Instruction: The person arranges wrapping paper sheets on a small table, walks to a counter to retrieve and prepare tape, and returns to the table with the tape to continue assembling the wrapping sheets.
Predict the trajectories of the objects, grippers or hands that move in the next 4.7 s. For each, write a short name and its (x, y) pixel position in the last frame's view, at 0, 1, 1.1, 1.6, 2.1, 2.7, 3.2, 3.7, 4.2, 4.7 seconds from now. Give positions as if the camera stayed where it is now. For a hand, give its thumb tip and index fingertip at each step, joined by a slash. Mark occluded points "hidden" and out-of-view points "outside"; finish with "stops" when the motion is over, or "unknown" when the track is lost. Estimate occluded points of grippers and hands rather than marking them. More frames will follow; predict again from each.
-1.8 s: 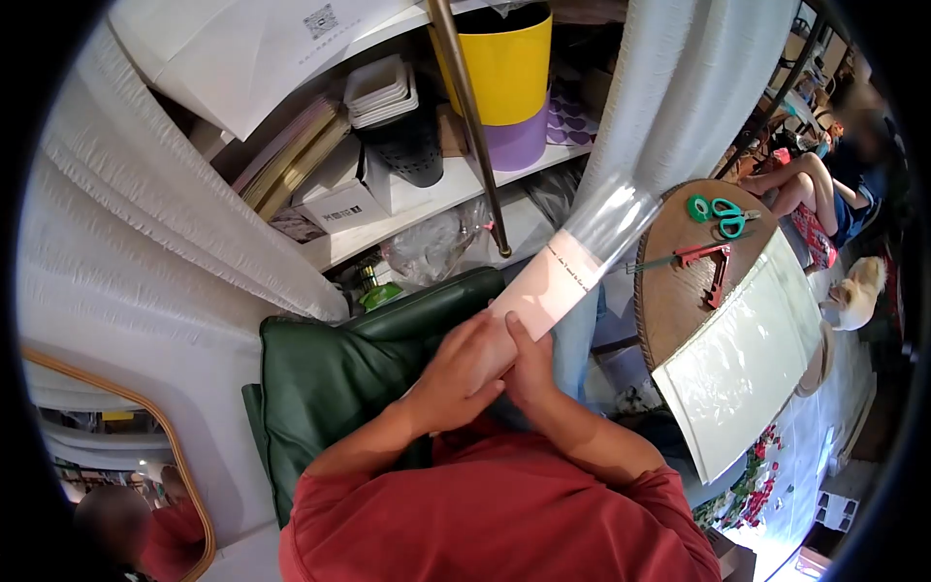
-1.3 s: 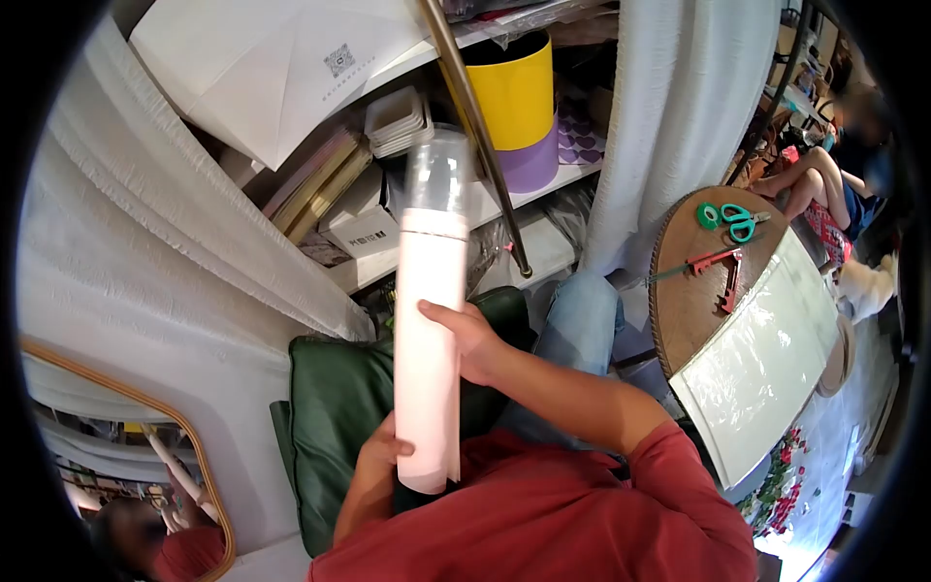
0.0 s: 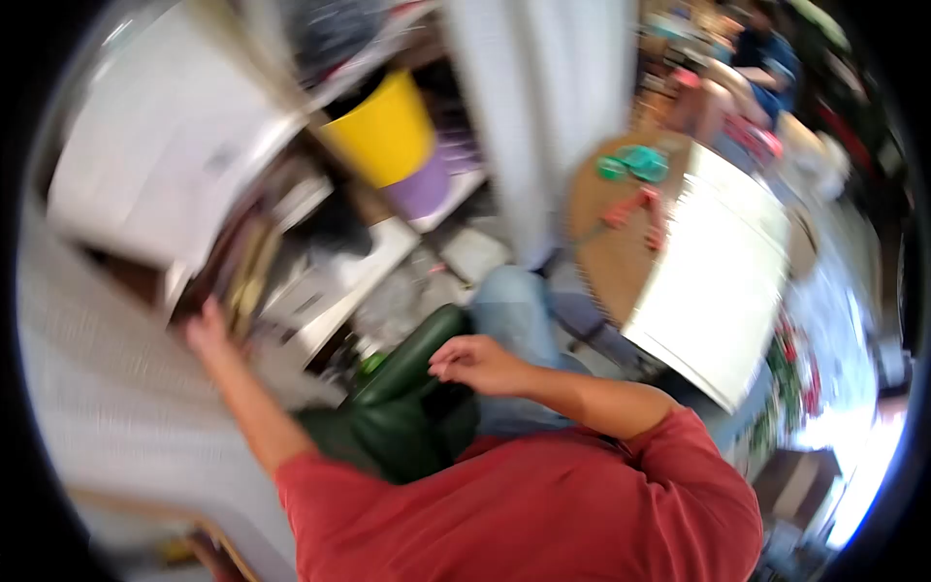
cream paper pack in clear sleeve: (716, 276) (798, 276) (818, 278) (730, 298) (732, 279) (713, 218) (734, 281) (748, 251) (771, 291) (749, 290)
cream wrapping paper sheets: hidden (721, 293) (721, 293) hidden hidden (749, 307) (719, 372) (762, 323) (816, 360) (842, 307)
clear plastic sleeve: hidden hidden hidden hidden hidden hidden hidden hidden (803, 377) (843, 308)
left hand: (203, 293)/(191, 293) (650, 302)/(650, 295) (661, 314)/(661, 305) (672, 304)/(671, 273) (662, 272)/(663, 251) (644, 213)/(642, 197) (659, 277)/(658, 244) (692, 289)/(686, 282) (682, 335)/(700, 333) (683, 372)/(699, 359)
right hand: (439, 370)/(433, 363) (810, 351)/(803, 346) (829, 352)/(825, 341) (688, 382)/(677, 380) (743, 371)/(738, 371) (744, 383)/(732, 382) (731, 384)/(721, 389) (759, 368)/(772, 366) (846, 401)/(840, 406) (816, 254)/(812, 241)

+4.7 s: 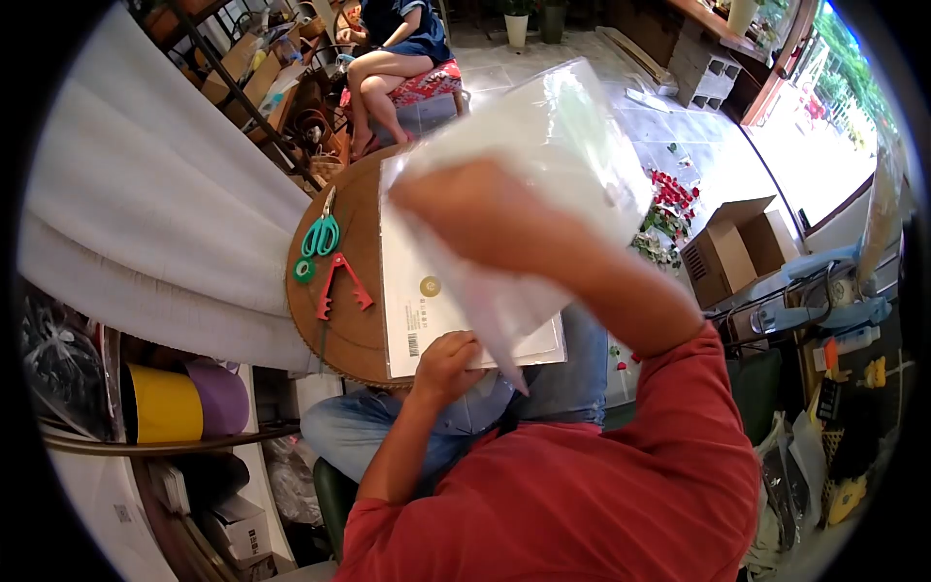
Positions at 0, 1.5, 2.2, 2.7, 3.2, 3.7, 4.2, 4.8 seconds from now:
cream paper pack in clear sleeve: (422, 291) (388, 313) stops
cream wrapping paper sheets: (538, 182) (447, 288) (445, 301) (453, 297) (453, 291) (471, 263) (443, 275) (427, 283)
clear plastic sleeve: (524, 196) (426, 304) (423, 311) (436, 303) (433, 295) (442, 258) (413, 276) (400, 289)
left hand: (479, 366)/(478, 348) (329, 341)/(342, 332) (361, 392)/(360, 377) (337, 379)/(338, 380) (332, 341)/(333, 334) (315, 220)/(309, 210) (245, 368)/(226, 362) unknown
right hand: (424, 206)/(411, 199) (482, 371)/(471, 359) (443, 392)/(439, 380) (481, 373)/(468, 331) (570, 294)/(601, 266) (565, 320)/(563, 315) (504, 350)/(507, 347) (494, 352)/(494, 366)

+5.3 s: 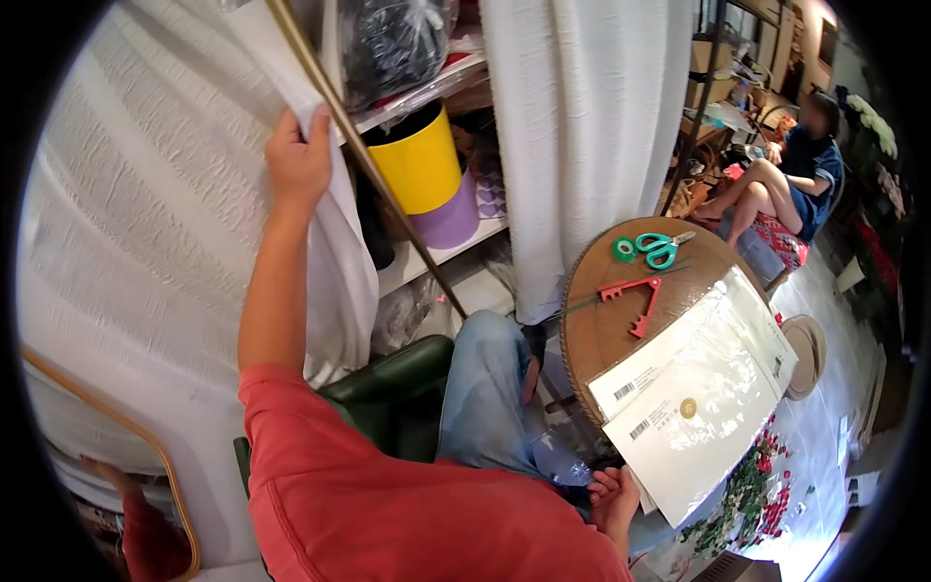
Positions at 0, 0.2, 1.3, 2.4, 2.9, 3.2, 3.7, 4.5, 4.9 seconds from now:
cream wrapping paper sheets: (704, 399) (706, 402) (721, 403) (722, 391) (722, 391) (722, 391) (731, 407) (693, 418) (677, 429)
clear plastic sleeve: (710, 390) (712, 393) (731, 397) (733, 387) (733, 387) (733, 387) (744, 403) (717, 441) (693, 447)
white curtain: (189, 204) (225, 202) (285, 247) (413, 269) stops
small round wooden table: (662, 320) (662, 320) (662, 320) (670, 342) stops
left hand: (322, 106)/(321, 105) (424, 73)/(413, 73) (147, 206)/(142, 212) (581, 314)/(580, 280) (582, 295)/(587, 286) (594, 290)/(605, 275) (632, 469)/(669, 441) (599, 320)/(598, 319) (615, 336)/(614, 334)
right hand: (629, 467)/(609, 471) (618, 472)/(603, 476) (727, 472)/(739, 472) (711, 456)/(737, 450) (718, 438)/(742, 434) (705, 460)/(714, 467) (699, 488)/(703, 489) (749, 487)/(752, 482) (721, 506)/(721, 508)

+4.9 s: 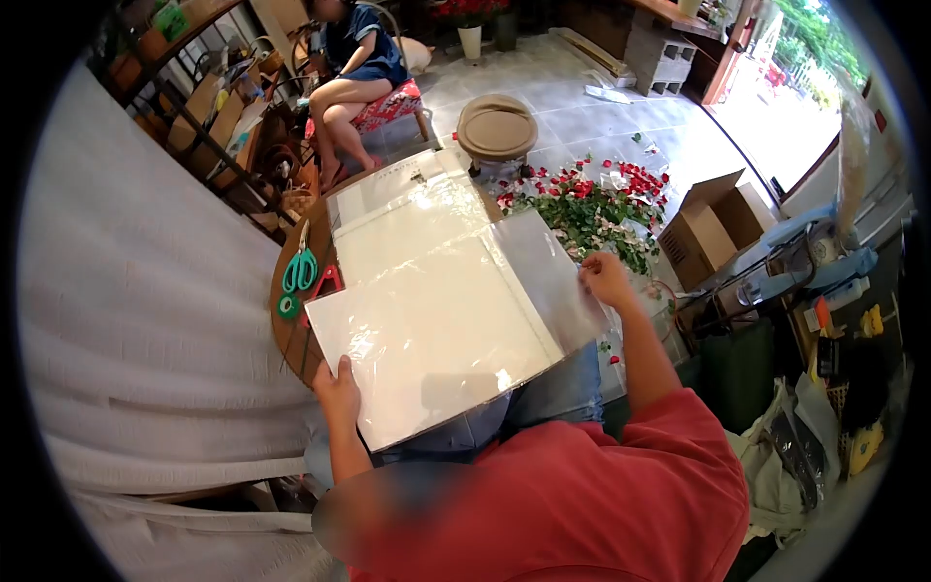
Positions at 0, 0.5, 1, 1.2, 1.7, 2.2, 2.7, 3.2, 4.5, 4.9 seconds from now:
cream wrapping paper sheets: (444, 332) (463, 337) (472, 330) (481, 308) (479, 309) (483, 296) (473, 291) (474, 282) (471, 286) (468, 287)
clear plastic sleeve: (465, 323) (482, 329) (493, 319) (513, 295) (510, 299) (494, 279) (483, 277) (484, 268) (477, 272) (473, 273)
left hand: (344, 358)/(345, 355) (396, 360)/(377, 354) (369, 309)/(374, 295) (369, 303)/(372, 299) (369, 314)/(369, 307) (385, 344)/(391, 327) (393, 349)/(396, 332) (391, 336)/(391, 330) (384, 337)/(383, 331) (380, 337)/(379, 332)
right hand: (579, 270)/(583, 269) (411, 323)/(400, 287) (401, 328)/(390, 290) (402, 328)/(394, 291) (404, 329)/(394, 293) (422, 329)/(395, 302) (411, 290)/(409, 251) (411, 293)/(406, 255) unknown

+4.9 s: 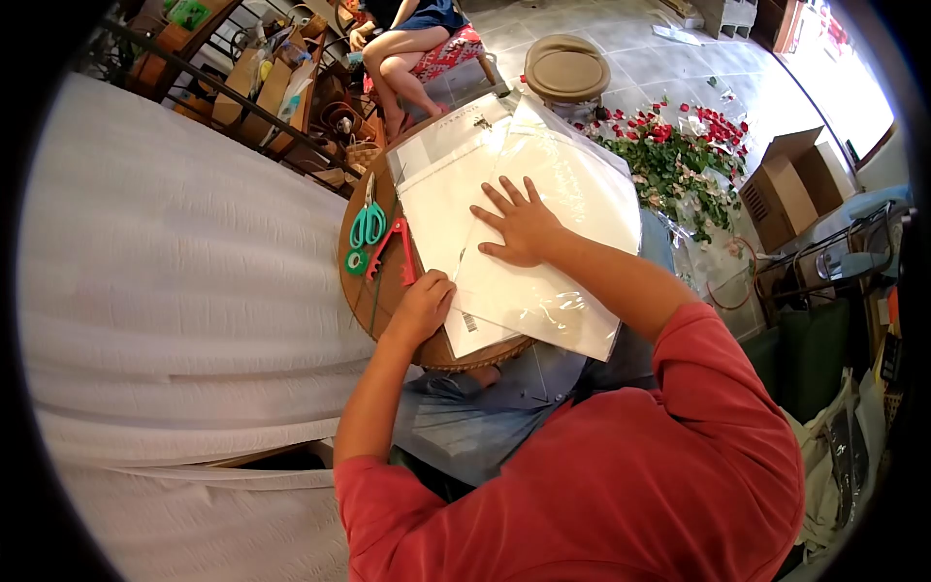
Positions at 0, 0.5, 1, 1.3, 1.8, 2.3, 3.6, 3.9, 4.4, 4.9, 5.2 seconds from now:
cream wrapping paper sheets: (547, 240) (547, 240) (547, 242) (547, 241) (545, 242) (544, 242) (540, 245) (541, 246) (529, 251) stops
clear plastic sleeve: (553, 226) (554, 226) (555, 228) (554, 227) (551, 228) (550, 228) (543, 235) (541, 236) (529, 241) (513, 241) (515, 244)
left hand: (452, 293)/(452, 287) (452, 330)/(454, 320) (489, 307)/(490, 287) (485, 303)/(483, 296) (483, 333)/(481, 320) (517, 328)/(518, 322) (569, 358)/(573, 345) (545, 382)/(552, 375) (515, 354)/(508, 338) (509, 346)/(505, 328) (507, 338)/(511, 325)

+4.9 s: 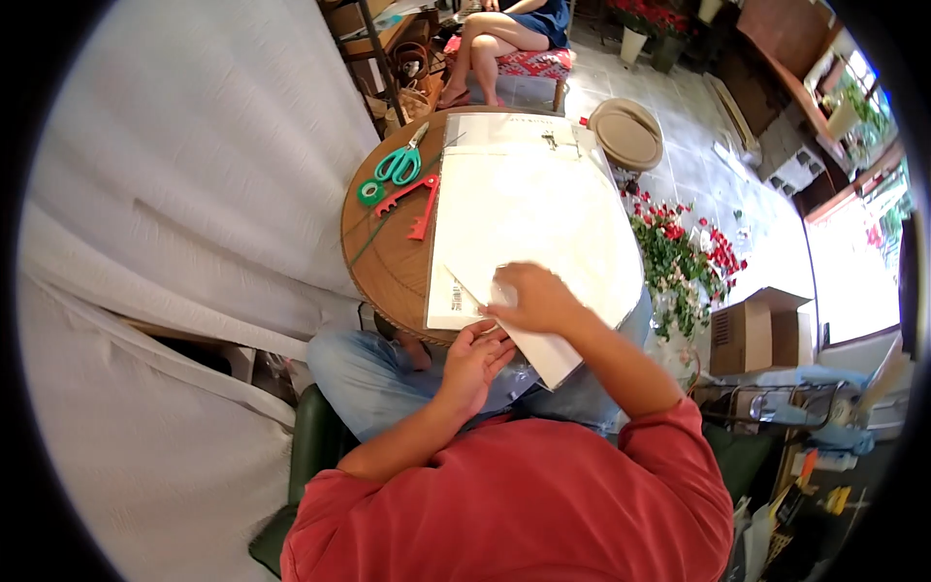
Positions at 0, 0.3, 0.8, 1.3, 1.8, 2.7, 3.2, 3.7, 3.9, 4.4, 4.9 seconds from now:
cream paper pack in clear sleeve: (477, 196) (477, 196) (477, 196) (477, 196) (477, 196) (477, 196) (477, 196) (477, 196) (539, 133) (558, 120) (600, 76)
cream wrapping paper sheets: (545, 262) (545, 266) (521, 281) (491, 300) (468, 285) (527, 254) (528, 248) (529, 252) (523, 247) (529, 241) (568, 184)
clear plastic sleeve: (556, 250) (558, 253) (541, 270) (517, 292) (699, 320) (697, 353) (700, 313) (676, 372) (676, 372) (676, 372) hidden
left hand: (493, 340)/(493, 322) (492, 332)/(497, 323) (462, 317)/(457, 327) (399, 327)/(390, 342) (352, 279)/(359, 288) (498, 334)/(502, 338) (512, 343)/(524, 351) (477, 324)/(469, 284) (476, 307)/(453, 269) (476, 293)/(458, 250) (572, 295)/(542, 282)
right hand: (496, 299)/(503, 278) (504, 303)/(499, 296) (571, 259)/(587, 241) (640, 249)/(638, 255) (784, 354)/(780, 363) (751, 357)/(755, 357) (691, 318)/(696, 307) (629, 292)/(630, 292) (596, 289)/(601, 303) (577, 324)/(582, 339) (693, 293)/(688, 302)

